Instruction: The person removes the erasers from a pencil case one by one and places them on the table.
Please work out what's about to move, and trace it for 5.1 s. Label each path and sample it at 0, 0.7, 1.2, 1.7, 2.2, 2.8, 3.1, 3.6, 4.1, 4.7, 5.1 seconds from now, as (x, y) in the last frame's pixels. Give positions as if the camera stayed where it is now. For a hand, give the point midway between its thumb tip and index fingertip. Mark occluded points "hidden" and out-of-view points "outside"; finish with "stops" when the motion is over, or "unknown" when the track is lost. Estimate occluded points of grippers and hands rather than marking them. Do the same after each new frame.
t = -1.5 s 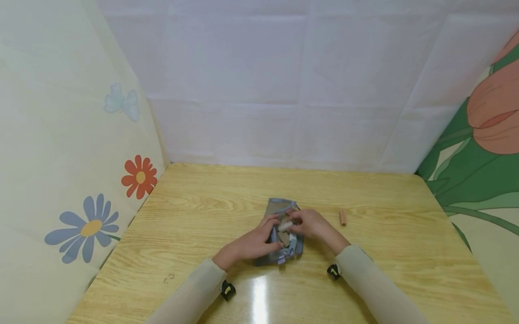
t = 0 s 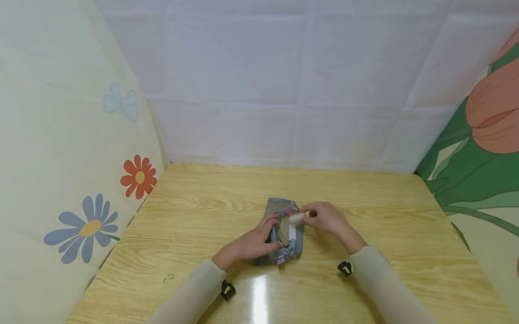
off-white oblong eraser: (298, 217) (310, 211) (317, 210) (321, 209) (326, 210) (335, 211) (339, 211) (345, 211) (350, 210) (355, 211) (358, 212)
right hand: (291, 217) (303, 212) (309, 210) (314, 210) (318, 209) (328, 211) (333, 212) (338, 212) (343, 210) (350, 212) (353, 213)

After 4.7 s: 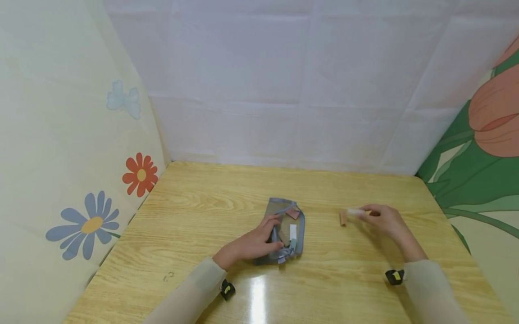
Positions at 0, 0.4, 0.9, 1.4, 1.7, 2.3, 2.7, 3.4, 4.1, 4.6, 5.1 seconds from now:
right hand: (350, 213) (354, 214) (357, 216) (357, 215) (356, 215) (355, 215) (356, 215) (357, 216) (354, 208) (348, 204) (342, 203)

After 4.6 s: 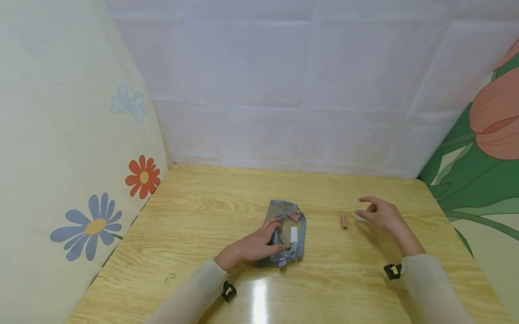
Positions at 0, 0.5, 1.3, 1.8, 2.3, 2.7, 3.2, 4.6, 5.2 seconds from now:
right hand: (349, 206) (343, 205) (334, 206) (328, 208) (324, 209) (321, 212) (313, 216) (299, 227) (297, 229)

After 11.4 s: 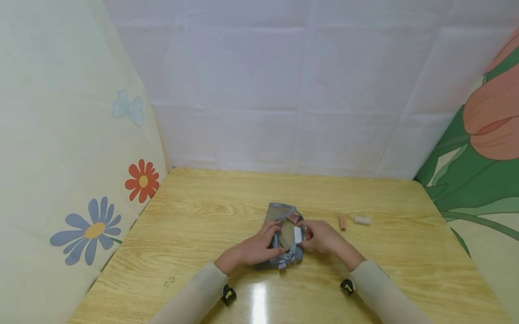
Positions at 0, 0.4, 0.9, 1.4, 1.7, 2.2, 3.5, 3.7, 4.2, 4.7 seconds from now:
white rectangular block eraser: (298, 235) (301, 234) (306, 234) (311, 234) (314, 234) (320, 235) (336, 237) (337, 237) (339, 239) (342, 240)
right hand: (290, 236) (293, 234) (299, 234) (304, 234) (307, 235) (313, 236) (328, 239) (329, 239) (331, 241) (334, 241)

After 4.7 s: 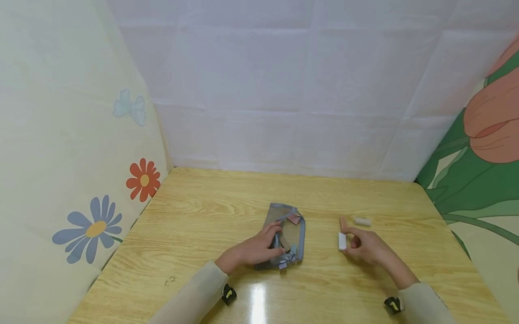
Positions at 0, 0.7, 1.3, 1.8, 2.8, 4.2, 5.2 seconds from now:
right hand: (334, 241) (337, 243) (336, 243) (334, 240) (324, 236) (304, 237) (291, 245)

